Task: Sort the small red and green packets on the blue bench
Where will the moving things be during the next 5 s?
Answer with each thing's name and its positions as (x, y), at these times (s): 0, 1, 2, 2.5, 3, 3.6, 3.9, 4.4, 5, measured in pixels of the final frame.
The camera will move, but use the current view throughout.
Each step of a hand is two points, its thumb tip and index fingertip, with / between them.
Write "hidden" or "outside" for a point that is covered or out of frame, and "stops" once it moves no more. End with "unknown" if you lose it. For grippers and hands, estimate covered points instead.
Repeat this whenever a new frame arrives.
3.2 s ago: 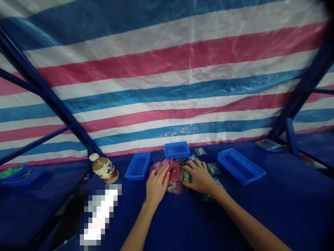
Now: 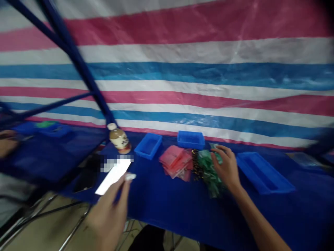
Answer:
bunch of red packets: (176, 161) (176, 161) (167, 148) (172, 150) (168, 153) (172, 156) (175, 157) (181, 160) (166, 159)
single red packet: hidden hidden hidden hidden hidden (186, 155) (195, 152) (203, 150) (166, 149)
left hand: (131, 187)/(128, 178) (190, 174)/(187, 158) (162, 151)/(165, 145) (167, 152)/(170, 148) (168, 158)/(166, 150) (168, 157)/(168, 154) (168, 153)/(171, 155) (176, 160)/(177, 148) (159, 146)/(159, 143)
right hand: (211, 154)/(210, 150) (200, 161)/(199, 154) (191, 169)/(188, 154) (181, 162)/(184, 149) (183, 160)/(188, 158) (190, 157)/(194, 162) (203, 151)/(208, 157) (214, 148)/(220, 156) (168, 147)/(170, 151)

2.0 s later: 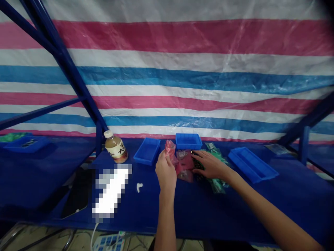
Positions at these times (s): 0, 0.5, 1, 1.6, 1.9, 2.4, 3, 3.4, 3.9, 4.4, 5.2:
bunch of red packets: (171, 152) (175, 153) (170, 156) (174, 159) (177, 160) (182, 162) (169, 163) (161, 156) (164, 158) (160, 162) (160, 162)
single red packet: hidden hidden hidden (188, 156) (197, 153) (204, 150) (169, 153) hidden hidden hidden hidden
bunch of green packets: (217, 169) (217, 169) (217, 169) (217, 169) (217, 169) (217, 169) (217, 169) (217, 169) (217, 169) (217, 169) (223, 169)
left hand: (166, 156)/(167, 149) (172, 156)/(173, 151) (172, 161)/(168, 154) (172, 160)/(170, 157) (172, 157)/(174, 158) (179, 163)/(178, 151) (163, 150)/(162, 147) (165, 162)/(168, 157) (167, 161)/(169, 157) (213, 177)/(208, 162) (211, 172)/(203, 161)
right hand: (194, 170)/(190, 155) (184, 163)/(185, 151) (185, 162)/(189, 159) (192, 158)/(196, 162) (203, 151)/(209, 157) (214, 147)/(220, 154) (171, 150)/(172, 154) (167, 159)/(166, 159) (195, 148)/(192, 147) (206, 155)/(206, 148) (207, 152)/(207, 152)

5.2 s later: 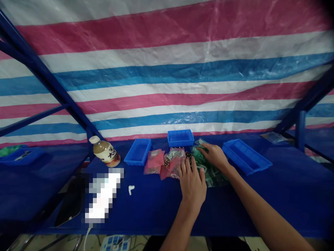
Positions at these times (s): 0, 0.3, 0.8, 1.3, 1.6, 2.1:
bunch of green packets: (210, 165) (207, 164) (170, 155) (177, 156) (181, 159) (181, 159)
left hand: (201, 168)/(194, 157) (184, 159)/(187, 155) (158, 157)/(161, 152) (173, 157)/(171, 150) (178, 160)/(173, 151) (140, 176)/(140, 171)
right hand: (199, 148)/(199, 148) (207, 141)/(207, 139) (165, 147)/(166, 147) (179, 154)/(175, 146) (189, 158)/(186, 147) (192, 156)/(188, 146)

